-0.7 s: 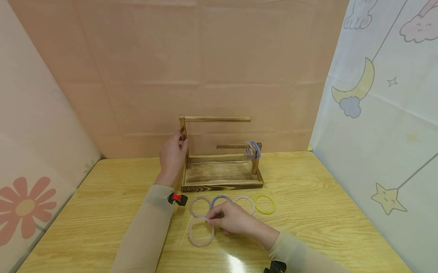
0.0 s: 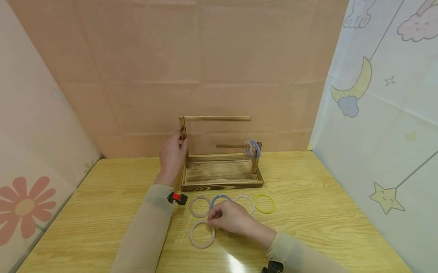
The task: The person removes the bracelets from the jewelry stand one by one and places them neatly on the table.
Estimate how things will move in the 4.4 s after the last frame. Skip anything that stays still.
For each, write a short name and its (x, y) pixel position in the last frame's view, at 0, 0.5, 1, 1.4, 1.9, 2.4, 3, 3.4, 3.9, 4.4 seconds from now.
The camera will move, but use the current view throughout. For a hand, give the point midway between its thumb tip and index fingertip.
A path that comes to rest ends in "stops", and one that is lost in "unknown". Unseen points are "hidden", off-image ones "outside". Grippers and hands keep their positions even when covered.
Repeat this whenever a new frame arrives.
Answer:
right hand: (210, 228) (211, 227) (211, 226) (211, 224) (215, 208) (230, 177) (248, 157) (253, 153) stops

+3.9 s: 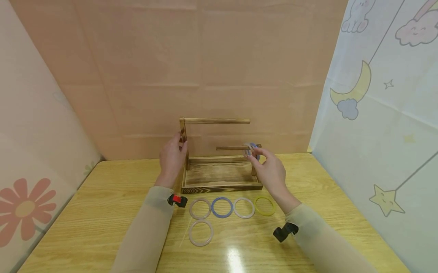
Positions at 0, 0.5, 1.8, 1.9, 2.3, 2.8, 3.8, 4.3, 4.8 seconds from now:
mauve-brown bracelet: (248, 152) (247, 152) (245, 152) (245, 152) (245, 152) (243, 152) (233, 152) (224, 149) (220, 150)
right hand: (255, 154) (254, 155) (250, 156) (250, 156) (249, 157) (248, 157) (238, 157) (228, 153) (226, 154)

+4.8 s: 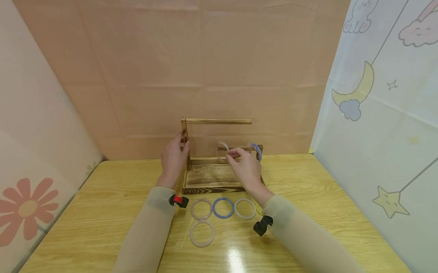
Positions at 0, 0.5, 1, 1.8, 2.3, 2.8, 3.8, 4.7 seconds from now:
mauve-brown bracelet: (223, 152) (219, 155) (219, 163) (223, 184) (225, 195) (227, 208) (225, 225) (223, 227)
right hand: (229, 155) (228, 157) (230, 163) (234, 182) (236, 193) (238, 205) (235, 222) (233, 224)

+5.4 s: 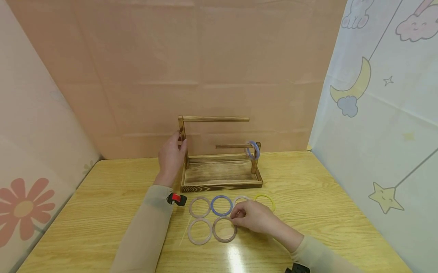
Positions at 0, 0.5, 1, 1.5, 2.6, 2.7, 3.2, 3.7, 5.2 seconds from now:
marbled gray-brown bracelet: (250, 150) (250, 150) (250, 150) (250, 150) (250, 150) (250, 150) (249, 151) (249, 151) (239, 151)
right hand: (235, 225) (236, 216) (244, 184) (253, 164) (258, 152) (257, 152) (254, 152) (254, 152) (246, 152)

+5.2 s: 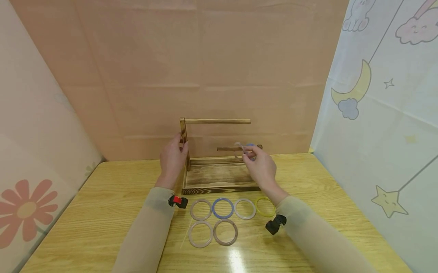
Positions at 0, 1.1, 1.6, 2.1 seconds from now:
marbled gray-brown bracelet: (240, 152) (225, 151) (223, 153) (222, 155)
right hand: (247, 153) (232, 152) stops

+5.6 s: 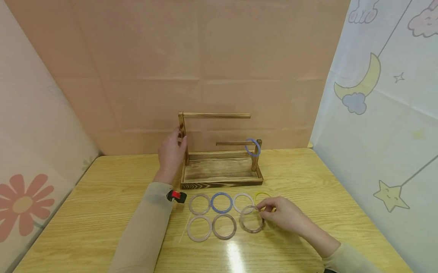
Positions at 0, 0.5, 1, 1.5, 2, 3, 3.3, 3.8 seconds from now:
right hand: (262, 215) (261, 220) (260, 220) (260, 219) (259, 219) (265, 178) (267, 166) (267, 154)

